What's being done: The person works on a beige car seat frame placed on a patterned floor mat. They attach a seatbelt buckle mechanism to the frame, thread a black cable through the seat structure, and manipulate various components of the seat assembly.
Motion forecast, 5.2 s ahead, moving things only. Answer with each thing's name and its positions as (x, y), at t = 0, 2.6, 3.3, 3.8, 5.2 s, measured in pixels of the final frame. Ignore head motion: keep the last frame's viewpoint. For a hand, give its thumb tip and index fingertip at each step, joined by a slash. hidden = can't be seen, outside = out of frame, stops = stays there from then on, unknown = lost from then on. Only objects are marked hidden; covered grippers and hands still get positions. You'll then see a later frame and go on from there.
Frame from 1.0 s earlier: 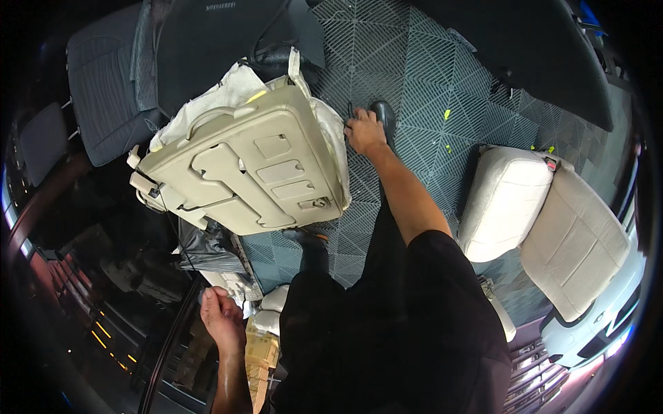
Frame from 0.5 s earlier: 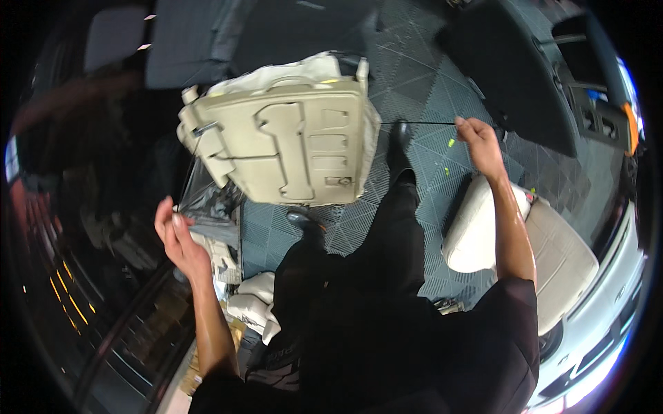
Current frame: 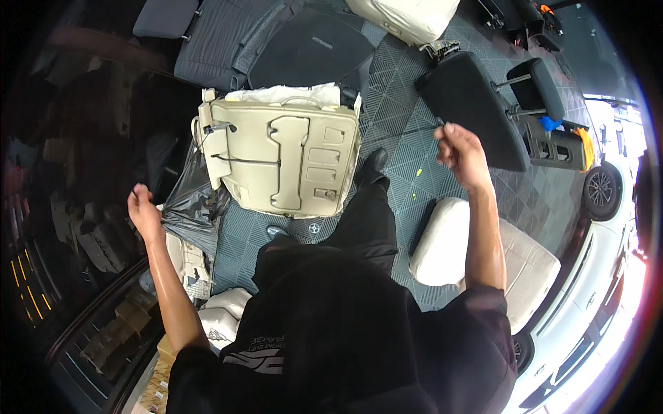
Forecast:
thin black cord: (399, 135) (272, 63) (204, 82) (253, 91) (290, 98)
left hand: (142, 185)/(146, 185) outside (179, 100)/(185, 110) (205, 90)/(206, 93) (201, 80)/(213, 93)
right hand: (451, 126)/(440, 137) (354, 103)/(359, 96) (216, 103)/(217, 106) (254, 127)/(253, 127) (219, 94)/(216, 95)

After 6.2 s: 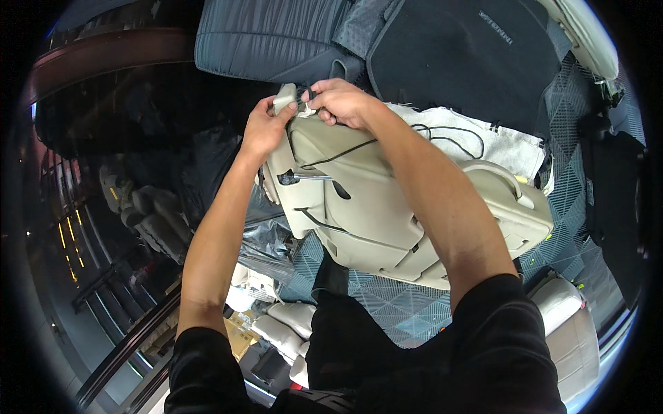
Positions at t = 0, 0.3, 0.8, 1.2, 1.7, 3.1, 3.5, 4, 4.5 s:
thin black cord: (437, 136) (439, 132) (340, 154) (422, 136) (384, 138) (397, 144) (395, 143) (369, 145) (373, 146)
left hand: (294, 102)/(283, 102) (292, 107)/(281, 104) (291, 107)/(275, 98) (286, 120)/(281, 105) (310, 133)/(305, 121) (312, 212)/(326, 202) (314, 204)/(325, 197) (295, 242)/(294, 233) (313, 253)/(314, 244)
right hand: (307, 106)/(304, 105) (314, 117)/(313, 111) (320, 124)/(302, 116) (316, 126)/(317, 121) (353, 87)/(349, 83) (330, 203)/(328, 194) (328, 213)/(321, 177) (375, 72)/(376, 76) (365, 86)/(372, 81)

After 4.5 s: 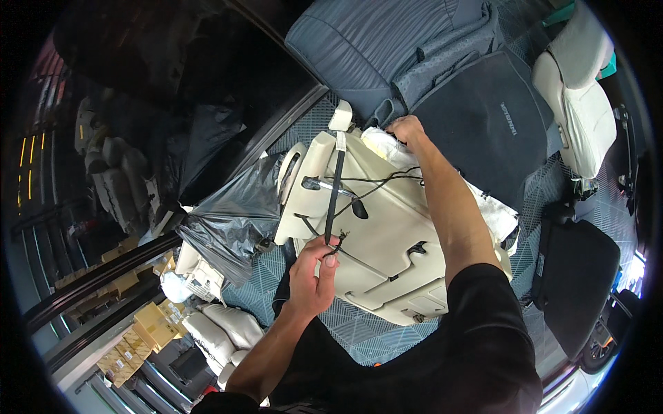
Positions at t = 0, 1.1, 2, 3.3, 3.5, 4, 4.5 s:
thin black cord: (383, 180) (393, 181) (364, 177) (421, 183) (431, 196) (372, 180) (407, 188)
left hand: (328, 258)/(327, 251) (369, 225)/(365, 218) (343, 297)/(338, 296) (413, 156)/(409, 160) (418, 159)/(414, 164) (402, 210)/(398, 217) (422, 216)/(417, 213)
right hand: (380, 128)/(385, 125) (379, 228)/(381, 221) (415, 136)/(418, 141) (439, 204)/(441, 194) (452, 218)/(453, 215) (413, 227)/(398, 206) (429, 243)/(433, 234)

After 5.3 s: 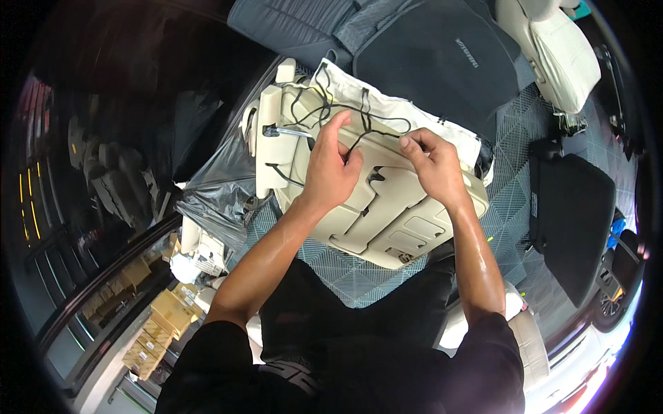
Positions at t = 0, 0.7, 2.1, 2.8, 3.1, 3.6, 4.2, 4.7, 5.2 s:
thin black cord: (347, 119) (331, 176) outside (379, 353) (390, 335) (375, 247) (398, 230) (429, 220) (378, 175)
left hand: (361, 149)/(360, 132) (405, 382)/(417, 375) outside (244, 345)/(243, 331) (257, 294)/(260, 284) (285, 137)/(280, 127) (320, 132)/(314, 127) (328, 148)/(325, 129) (260, 126)/(237, 89)
right hand: (403, 142)/(406, 144) (340, 209)/(363, 178) outside outside outside (461, 374)/(460, 375) (485, 345)/(482, 349) (509, 307)/(505, 312) (523, 270)/(519, 273)

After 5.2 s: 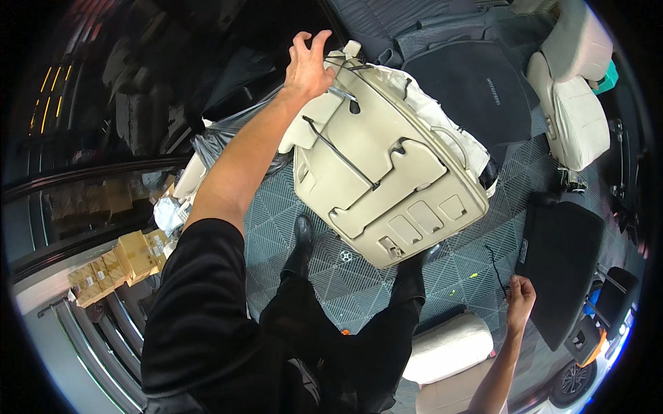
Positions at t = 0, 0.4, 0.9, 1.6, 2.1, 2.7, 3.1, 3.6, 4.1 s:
thin black cord: (409, 129) (358, 91) (368, 203) (379, 238) (490, 246) (407, 154) (420, 182) (462, 212) (486, 196)
left hand: (326, 69)/(325, 32) (329, 130)/(317, 111) (396, 336)/(413, 325) (396, 410)/(400, 403) (488, 299)/(503, 274) (538, 376)/(538, 370) (487, 389)/(486, 384) (247, 289)/(246, 289) (363, 308)/(361, 305)
right hand: (515, 276)/(510, 281) (504, 282)/(501, 288) (457, 204)/(438, 200) (388, 308)/(374, 308) (505, 293)/(494, 298) (517, 297)/(511, 299) (496, 330)/(489, 338) (502, 350)/(508, 346) (573, 323)/(565, 331)

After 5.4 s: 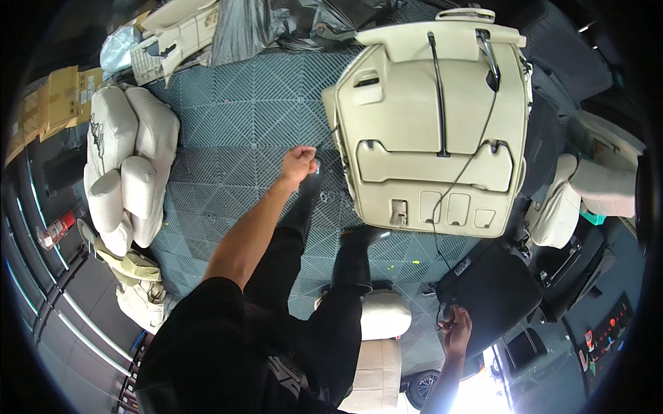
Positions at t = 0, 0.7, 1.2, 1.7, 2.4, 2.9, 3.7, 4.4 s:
thin black cord: (456, 181) (442, 174) (432, 157) (433, 158) (490, 169) (535, 198) (513, 76) (505, 75)
left hand: (315, 150)/(315, 150) (323, 158)/(335, 152) (320, 166)/(323, 164) (329, 165)/(326, 165) (308, 164)/(301, 153) (352, 163)/(344, 159) (460, 70)/(457, 76) (411, 76)/(408, 83)
right hand: (458, 308)/(452, 308) (346, 149)/(347, 145) (322, 158)/(322, 158) (341, 154)/(336, 158) (589, 261)/(584, 262) unknown

